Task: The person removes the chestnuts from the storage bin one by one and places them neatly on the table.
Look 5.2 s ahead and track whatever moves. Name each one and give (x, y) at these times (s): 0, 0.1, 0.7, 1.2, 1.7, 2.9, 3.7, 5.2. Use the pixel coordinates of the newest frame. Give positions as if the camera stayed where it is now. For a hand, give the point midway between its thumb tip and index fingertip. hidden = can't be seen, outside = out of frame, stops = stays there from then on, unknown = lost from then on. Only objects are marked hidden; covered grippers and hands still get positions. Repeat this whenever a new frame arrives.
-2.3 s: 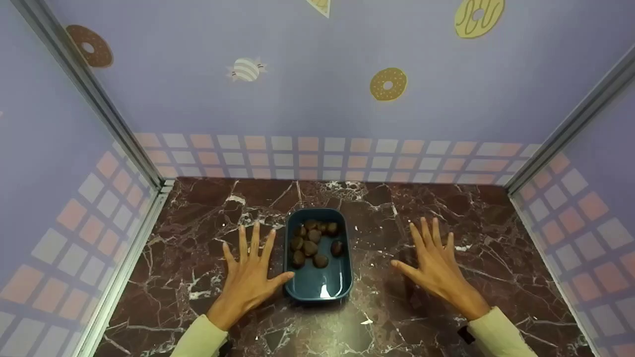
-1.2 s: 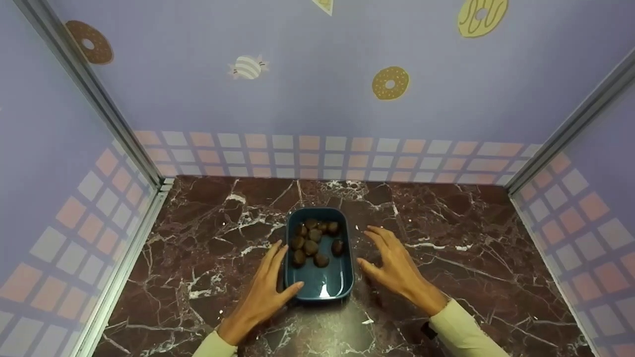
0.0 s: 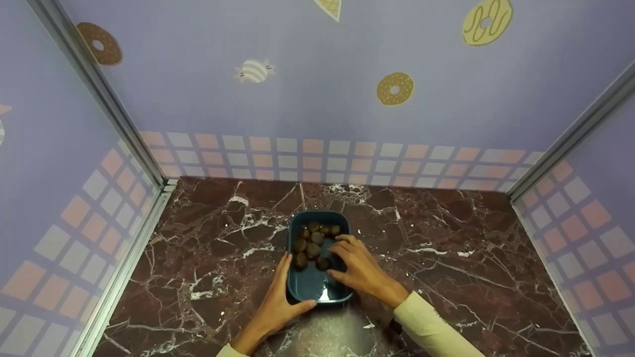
brown chestnut: (322, 263) (322, 263) (322, 262) (323, 261) (329, 256) (370, 261) (383, 262) hidden
right hand: (324, 257) (323, 257) (317, 256) (319, 259) (324, 254) (366, 259) (380, 260) (350, 249)

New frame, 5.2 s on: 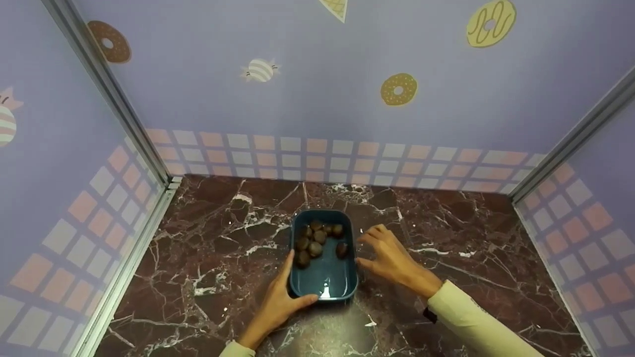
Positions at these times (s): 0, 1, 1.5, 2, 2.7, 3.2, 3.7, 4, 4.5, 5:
brown chestnut: (342, 250) (342, 249) (340, 250) (342, 247) (355, 257) (367, 260) (389, 258) (398, 257) (404, 260) (405, 260)
right hand: (352, 247) (335, 247) (336, 247) (334, 244) (349, 253) (359, 257) (382, 254) (391, 253) (397, 255) (398, 255)

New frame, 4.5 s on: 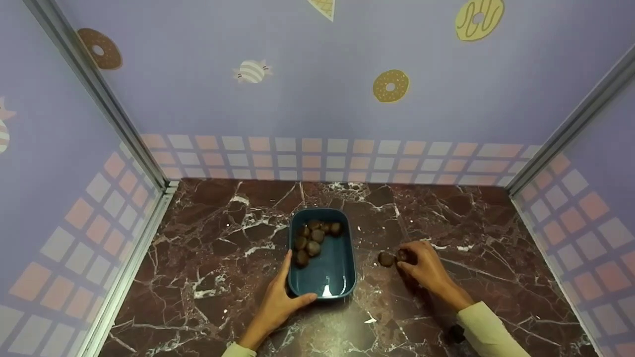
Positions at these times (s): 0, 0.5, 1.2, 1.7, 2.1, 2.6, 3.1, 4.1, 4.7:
right hand: (395, 251) (396, 251) (395, 248) (379, 242) (361, 241) (335, 244) (317, 248) (299, 255) (295, 258)

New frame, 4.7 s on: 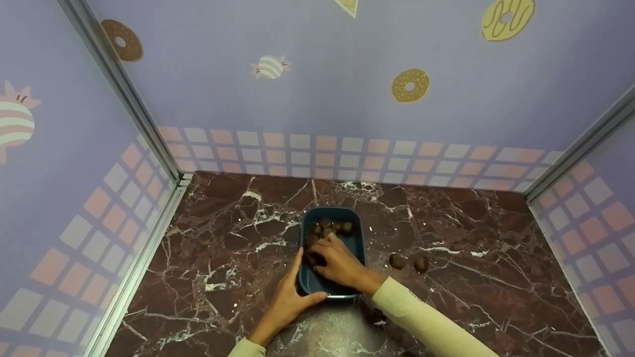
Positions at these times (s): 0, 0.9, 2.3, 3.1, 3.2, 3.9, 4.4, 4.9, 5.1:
brown chestnut: (313, 258) (326, 255) (387, 269) (396, 281) (397, 281) (398, 283) hidden hidden hidden
right hand: (306, 255) (319, 253) (382, 264) (393, 277) (393, 277) (393, 272) (378, 260) (364, 256) (359, 254)

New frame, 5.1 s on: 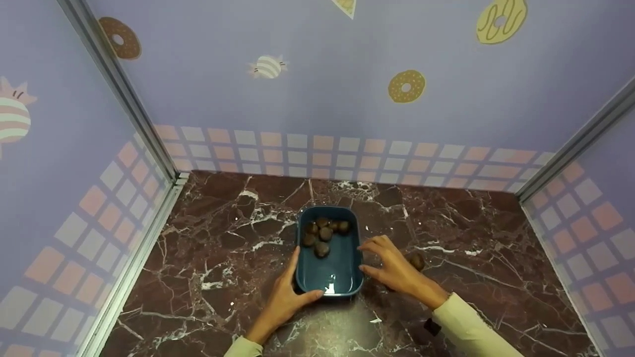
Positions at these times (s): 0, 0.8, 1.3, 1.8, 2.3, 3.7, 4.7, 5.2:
brown chestnut: (321, 249) (321, 249) (321, 249) (322, 248) (322, 250) (357, 260) (398, 268) (417, 278)
right hand: (355, 253) (336, 249) (322, 248) (316, 244) (317, 247) (351, 257) (394, 265) (414, 275)

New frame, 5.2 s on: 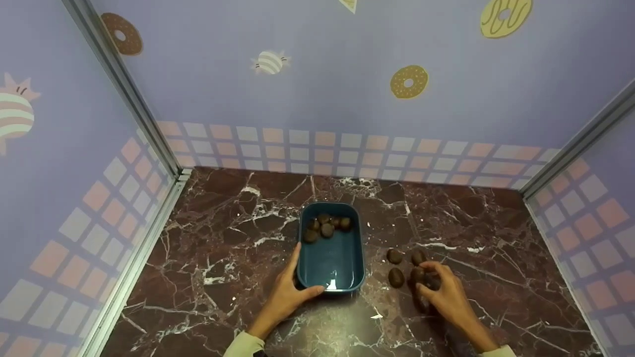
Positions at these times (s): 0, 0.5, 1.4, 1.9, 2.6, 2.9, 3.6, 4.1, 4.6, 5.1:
brown chestnut: (327, 230) (327, 230) (327, 230) (327, 230) (327, 230) (327, 230) (324, 234) (323, 241) (348, 244) (382, 247)
right hand: (415, 271) (418, 276) (396, 251) (368, 237) (333, 232) (323, 232) (321, 232) (317, 238) (340, 240) (373, 245)

